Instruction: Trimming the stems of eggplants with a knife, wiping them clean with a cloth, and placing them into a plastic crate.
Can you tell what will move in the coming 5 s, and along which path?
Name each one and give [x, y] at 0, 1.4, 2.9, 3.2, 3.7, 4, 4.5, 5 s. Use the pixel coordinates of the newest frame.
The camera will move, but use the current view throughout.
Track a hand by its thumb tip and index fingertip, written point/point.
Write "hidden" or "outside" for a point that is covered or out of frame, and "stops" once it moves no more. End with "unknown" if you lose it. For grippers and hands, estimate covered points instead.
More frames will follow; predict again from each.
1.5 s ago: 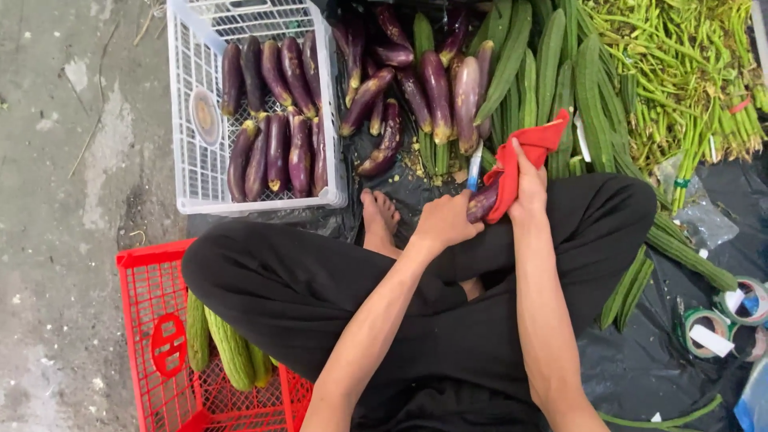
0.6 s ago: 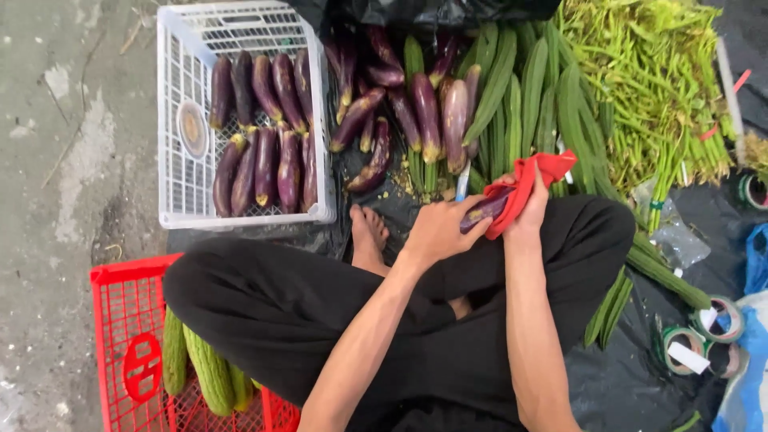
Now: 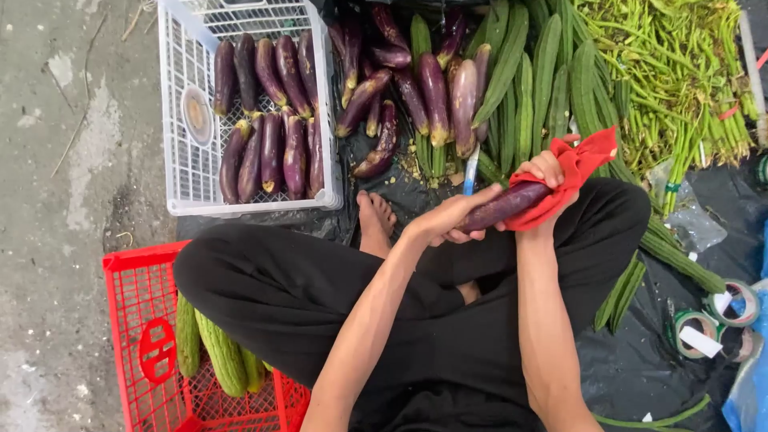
purple eggplant: [504, 205] [482, 206] [476, 212] [473, 207] [480, 221] [477, 202] [479, 219] [482, 203]
red cloth: [564, 174] [517, 187] [505, 196] [516, 195] [521, 201] [512, 198] stops
left hand: [498, 185]/[501, 222] [483, 210]/[469, 211] [474, 209]/[461, 218] [480, 219]/[456, 198] [481, 206]/[473, 244] [477, 219]/[455, 202] [473, 209]/[458, 248] [479, 220]/[462, 219]
right hand: [580, 197]/[581, 136] [513, 183]/[500, 176] [483, 191]/[500, 178] [502, 184]/[507, 185] [502, 198]/[495, 190] [492, 193]/[499, 187] [497, 196]/[481, 192] [500, 192]/[498, 187]

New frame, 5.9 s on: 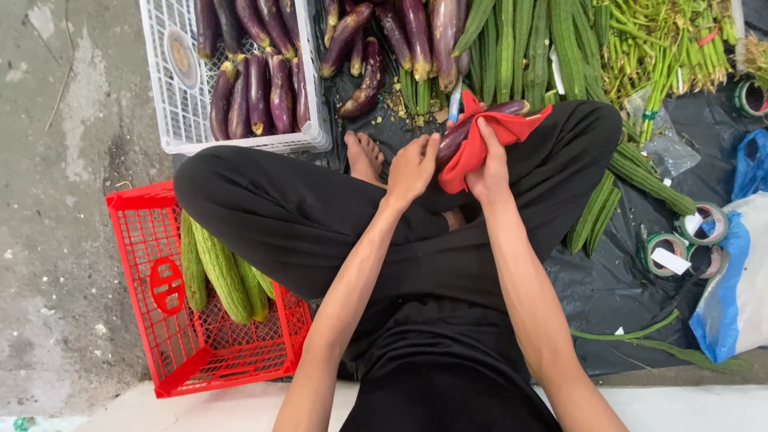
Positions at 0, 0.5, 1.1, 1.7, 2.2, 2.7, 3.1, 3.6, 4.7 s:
purple eggplant: [462, 132] [459, 122] [470, 128] [454, 182] [449, 141] [455, 159] [460, 175] [453, 168] [242, 78]
red cloth: [485, 136] [480, 136] [491, 130] [456, 153] [493, 142] [494, 148] [504, 148] [496, 139] [499, 159]
left hand: [434, 135]/[436, 154] [433, 134]/[439, 159] [429, 128]/[425, 165] [417, 149]/[438, 142] [424, 163]/[420, 154] [437, 182]/[431, 167] [438, 193]/[435, 171] [463, 184]/[456, 153] [234, 91]/[232, 90]
right hand: [483, 117]/[471, 112] [461, 117]/[468, 116] [483, 118]/[456, 136] [461, 148]/[447, 193] [520, 114]/[501, 119] [517, 119]/[491, 122] [506, 114]/[503, 142] [475, 122]/[478, 136] [498, 128]/[490, 116]

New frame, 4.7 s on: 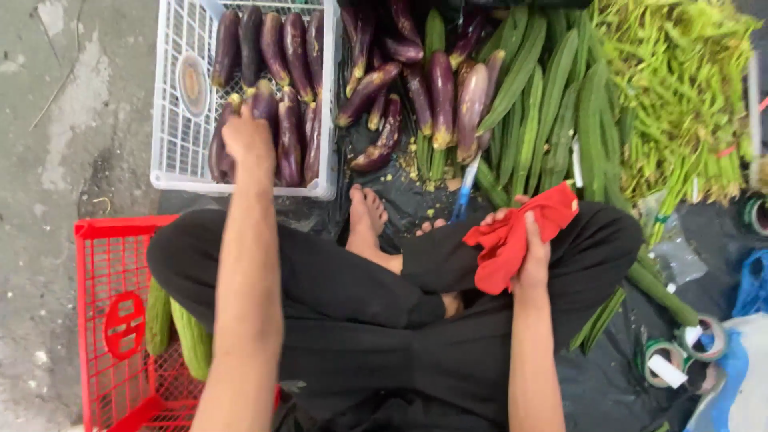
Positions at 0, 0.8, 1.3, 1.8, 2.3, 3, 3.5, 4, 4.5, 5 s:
purple eggplant: [262, 110] [271, 146] stops
red cloth: [518, 236] [456, 238] [437, 184] stops
purple eggplant: [368, 92] [368, 92] [368, 92] [374, 87] [417, 141] [414, 176] [406, 169] [405, 174] [439, 218] [434, 210]
blue-handled knife: [464, 192] [464, 192] [464, 192] [464, 192] [464, 192] [477, 178] [497, 187] [523, 199] [495, 243] [500, 233]
left hand: [251, 121]/[248, 118] [347, 105]/[353, 101] [276, 106]/[287, 104] [305, 102]/[317, 100] [402, 133]/[397, 110] [431, 188]/[426, 174] [416, 184]/[418, 163] [433, 167]/[422, 150] [467, 223]/[448, 227] [455, 214]/[439, 221]
right hand: [527, 214]/[518, 196] [440, 242]/[456, 200] [378, 132]/[375, 127] [349, 110]/[348, 113] [407, 155]/[423, 128] [474, 190]/[492, 197] [518, 170]/[503, 172] [511, 200]/[540, 176] [473, 254]/[479, 222] [467, 221]/[483, 215]

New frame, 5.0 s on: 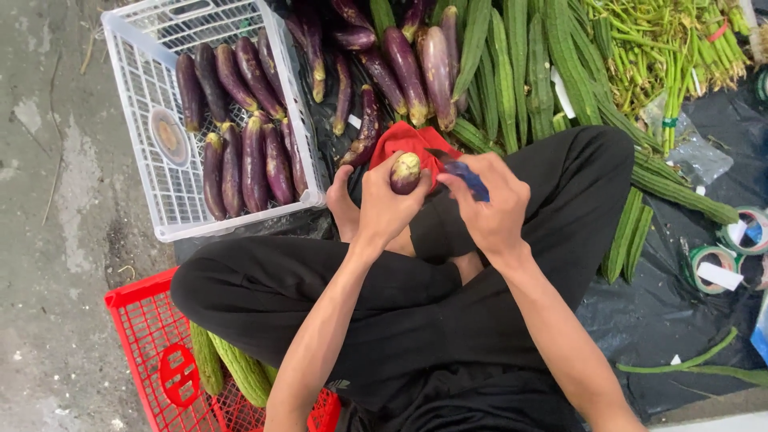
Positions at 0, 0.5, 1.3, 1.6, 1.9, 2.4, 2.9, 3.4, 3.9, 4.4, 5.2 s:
red cloth: [414, 144] [414, 144] [414, 144] [414, 144] [414, 144] [416, 167] [412, 191] [445, 181] [492, 150] [438, 177] [488, 175]
purple eggplant: [404, 174] [402, 170] [407, 163] [404, 163] [401, 164] [396, 163] [390, 186] [385, 204] [433, 187] [439, 192] [448, 200]
blue-handled knife: [463, 175] [436, 179] [465, 151] [462, 152] [485, 132] [508, 132] stops
left hand: [429, 173]/[416, 184] [424, 168]/[410, 181] [424, 169]/[402, 146] [419, 168]/[405, 154] [416, 161]/[406, 165] [412, 165]/[399, 167] [432, 191]/[422, 165] [442, 208]/[448, 184] [453, 186]/[442, 191] [442, 183]/[427, 186] [457, 231]/[433, 237]
right hand: [435, 174]/[450, 165] [431, 180]/[442, 170] [455, 156]/[471, 156] [453, 159]/[465, 149] [448, 136]/[461, 108] [421, 160]/[421, 160] [463, 157]/[468, 138] [469, 203]/[479, 173] [433, 209]/[445, 159] [425, 179]/[438, 172] [534, 141]/[496, 161]

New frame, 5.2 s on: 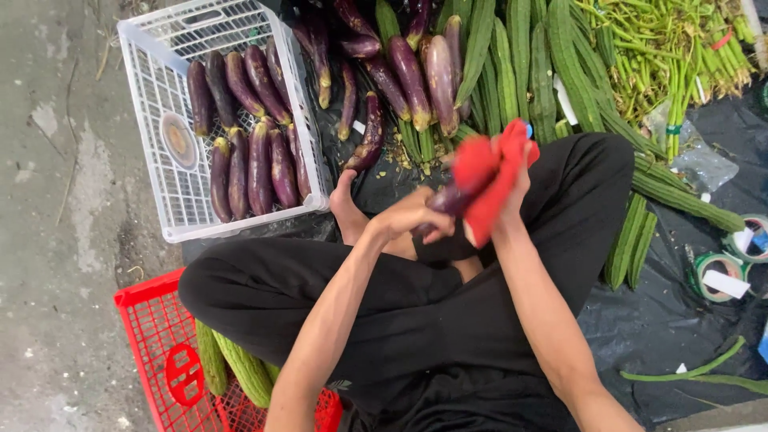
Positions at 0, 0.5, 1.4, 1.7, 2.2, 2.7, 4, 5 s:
red cloth: [492, 174] [462, 145] [477, 176] [476, 161] [482, 173] [477, 175] [483, 189] [486, 180]
purple eggplant: [451, 198] [452, 173] [450, 200] [451, 187] [454, 194] stops
left hand: [460, 229]/[436, 235] [458, 216]/[441, 217] [465, 226]/[442, 227] [454, 210]/[440, 209] [456, 224]/[440, 225] [458, 230]/[445, 227] [453, 225]/[450, 189] [447, 230]/[441, 197]
right hand: [539, 141]/[500, 160] [546, 145]/[490, 150] [489, 167]/[480, 146] [486, 138]/[480, 143] [510, 150]/[494, 149] [504, 145]/[488, 145] [486, 166]/[495, 172] [491, 157]/[495, 163]

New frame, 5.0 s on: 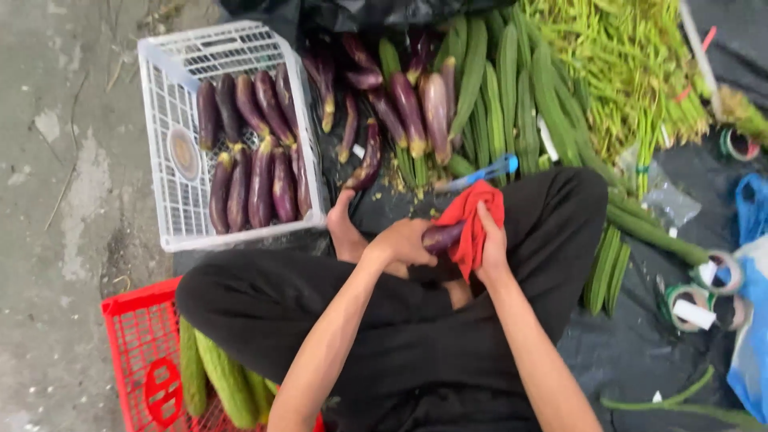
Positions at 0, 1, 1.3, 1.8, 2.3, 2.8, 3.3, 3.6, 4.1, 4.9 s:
red cloth: [473, 221] [493, 228] [470, 214] [473, 210] [455, 206] [450, 203] [446, 200] [441, 194] [442, 189] [441, 186]
purple eggplant: [443, 236] [455, 264] [452, 260] [454, 257] [436, 256] [437, 253] [435, 249] [435, 249] [429, 216] [430, 214]
left hand: [438, 269]/[432, 237] [478, 257]/[467, 275] [473, 255]/[471, 270] [471, 253]/[470, 266] [434, 235]/[456, 260] [441, 241]/[454, 254] [440, 236]/[452, 249] [439, 232]/[451, 245] [439, 234]/[415, 221] [441, 233]/[415, 218]
right hand: [477, 200]/[481, 205] [520, 202]/[497, 215] [484, 181]/[471, 200] [484, 170]/[468, 194] [469, 164]/[449, 189] [460, 162]/[441, 188] [457, 161]/[432, 176] [465, 165]/[436, 169] [445, 163]/[437, 168] [443, 160]/[442, 165]

